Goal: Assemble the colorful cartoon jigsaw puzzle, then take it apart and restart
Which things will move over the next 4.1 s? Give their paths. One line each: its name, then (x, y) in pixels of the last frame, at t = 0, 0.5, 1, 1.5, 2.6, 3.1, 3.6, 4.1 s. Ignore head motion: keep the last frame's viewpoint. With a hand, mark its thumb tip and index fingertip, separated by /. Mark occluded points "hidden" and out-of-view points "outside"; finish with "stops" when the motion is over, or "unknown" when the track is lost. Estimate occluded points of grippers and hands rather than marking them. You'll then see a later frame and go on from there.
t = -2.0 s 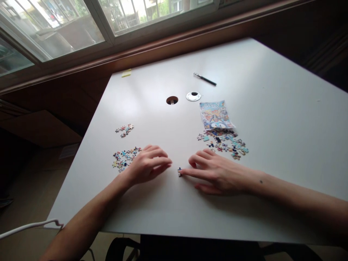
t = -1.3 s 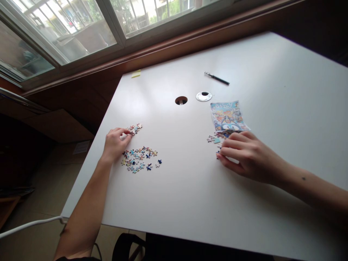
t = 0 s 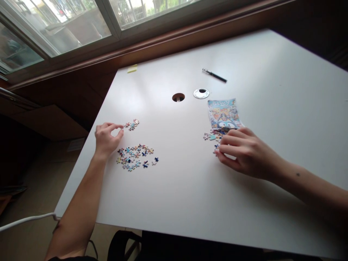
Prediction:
pale multicolored jigsaw piece: hidden hidden hidden hidden (182, 176) (210, 157) (215, 153) hidden
left hand: (123, 129)/(123, 127) (126, 129)/(125, 127) (132, 132)/(133, 128) (124, 128)/(123, 126) (183, 177)/(180, 176) (138, 130)/(141, 129) (135, 130)/(139, 124) (128, 134)/(129, 134)
right hand: (218, 152)/(228, 157) (218, 151)/(228, 157) (218, 151)/(228, 157) (218, 151)/(228, 157) (209, 171)/(204, 169) (215, 161)/(219, 164) (218, 154)/(228, 158) (218, 154)/(227, 158)

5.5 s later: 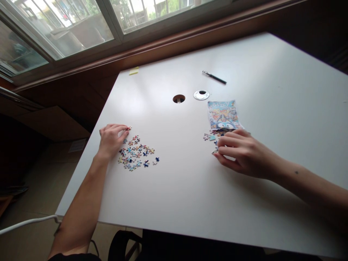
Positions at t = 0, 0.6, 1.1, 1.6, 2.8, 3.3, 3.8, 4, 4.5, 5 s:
left hand: (129, 132)/(130, 129) (120, 126)/(119, 127) (123, 131)/(124, 129) (120, 126)/(123, 126) (135, 134)/(138, 132) (135, 133)/(138, 132) (135, 133)/(137, 132) (136, 133)/(138, 132) (121, 128)/(122, 126) (130, 131)/(130, 132)
right hand: (218, 154)/(226, 159) (218, 154)/(226, 158) (218, 154)/(227, 159) (218, 154)/(226, 158) (219, 174)/(221, 174) (217, 170)/(223, 171) (219, 158)/(212, 159) (220, 158)/(214, 163) (226, 150)/(213, 153) (223, 145)/(218, 149)

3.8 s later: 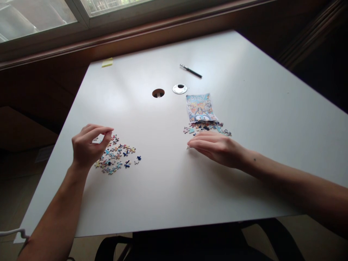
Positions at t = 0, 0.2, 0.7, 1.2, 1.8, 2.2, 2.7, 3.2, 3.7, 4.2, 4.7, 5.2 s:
colorful cartoon picture card: (201, 108) (201, 108) (201, 108) (201, 108) (201, 108) (201, 108) (201, 108) (201, 108) (201, 108) (201, 108) (199, 106) (216, 87)
bunch of colorful jigsaw pieces: (207, 129) (207, 129) (207, 129) (207, 129) (207, 129) (207, 129) (207, 129) (207, 129) (207, 129) (207, 129) (207, 129) (221, 125)
turquoise jigsaw piece: hidden hidden hidden (107, 130) (168, 170) (165, 173) (176, 157) hidden hidden hidden hidden hidden
left hand: (111, 133)/(113, 131) (112, 133)/(114, 131) (94, 128)/(95, 126) (106, 131)/(107, 132) (165, 169)/(158, 170) (156, 180)/(152, 166) (151, 184)/(153, 167) (156, 183)/(150, 158) (146, 171)/(138, 151) (123, 154)/(114, 137) (209, 162)/(193, 129) (234, 139)/(216, 112)
right hand: (197, 149)/(190, 152) (197, 149)/(193, 155) (203, 141)/(192, 145) (200, 137)/(196, 141) (187, 176)/(170, 176) (186, 176)/(170, 173) (186, 164)/(178, 164) (188, 151)/(186, 153) (188, 149)/(186, 150) (211, 129)/(212, 129) (209, 115)/(208, 117) (225, 101)/(222, 99)

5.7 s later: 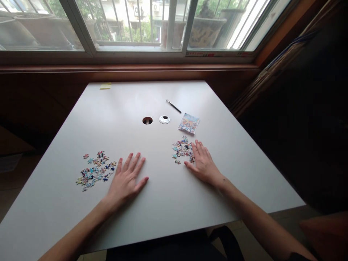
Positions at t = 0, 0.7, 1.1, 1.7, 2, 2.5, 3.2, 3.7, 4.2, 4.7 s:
bunch of colorful jigsaw pieces: (184, 150) (161, 155) (170, 155) (163, 146) (164, 147) (161, 147) stops
left hand: (146, 176)/(145, 157) (161, 178)/(155, 147) (171, 168)/(169, 141) (159, 156)/(160, 137) (152, 160)/(159, 154) (148, 154)/(154, 151) (150, 161)/(152, 159) (142, 149)/(146, 150) (148, 153)/(147, 153) (147, 151)/(148, 150)
right hand: (186, 161)/(192, 143) (161, 160)/(162, 144) (177, 164)/(174, 142) (171, 155)/(169, 144) (176, 156)/(172, 150) (169, 154)/(164, 152) (178, 147)/(176, 147) (178, 150)/(176, 148) stops

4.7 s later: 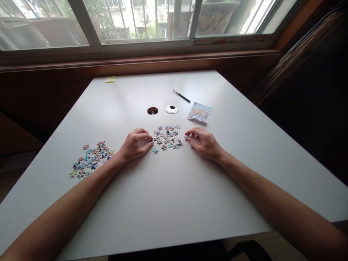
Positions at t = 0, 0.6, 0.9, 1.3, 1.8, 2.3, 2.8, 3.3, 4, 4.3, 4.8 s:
white patterned jigsaw piece: hidden hidden hidden (179, 143) (193, 134) stops
left hand: (152, 142)/(153, 141) (152, 164)/(154, 165) (150, 165)/(155, 165) stops
right hand: (191, 140)/(186, 137) (198, 135)/(195, 131) (200, 139)/(197, 137) (180, 146)/(177, 143) (195, 133)/(194, 133) (194, 134)/(192, 133) (192, 137)/(191, 135) stops

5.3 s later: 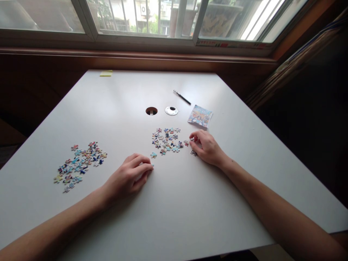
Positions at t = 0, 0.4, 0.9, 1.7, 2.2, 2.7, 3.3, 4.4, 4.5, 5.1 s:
right hand: (191, 142)/(190, 140) (192, 142)/(190, 140) (192, 142)/(190, 140) (191, 142)/(190, 140) (191, 142)/(191, 140) (191, 142)/(191, 140) (193, 141)/(192, 139) (200, 140)/(196, 137) (200, 140)/(196, 137) (202, 139)/(198, 135)

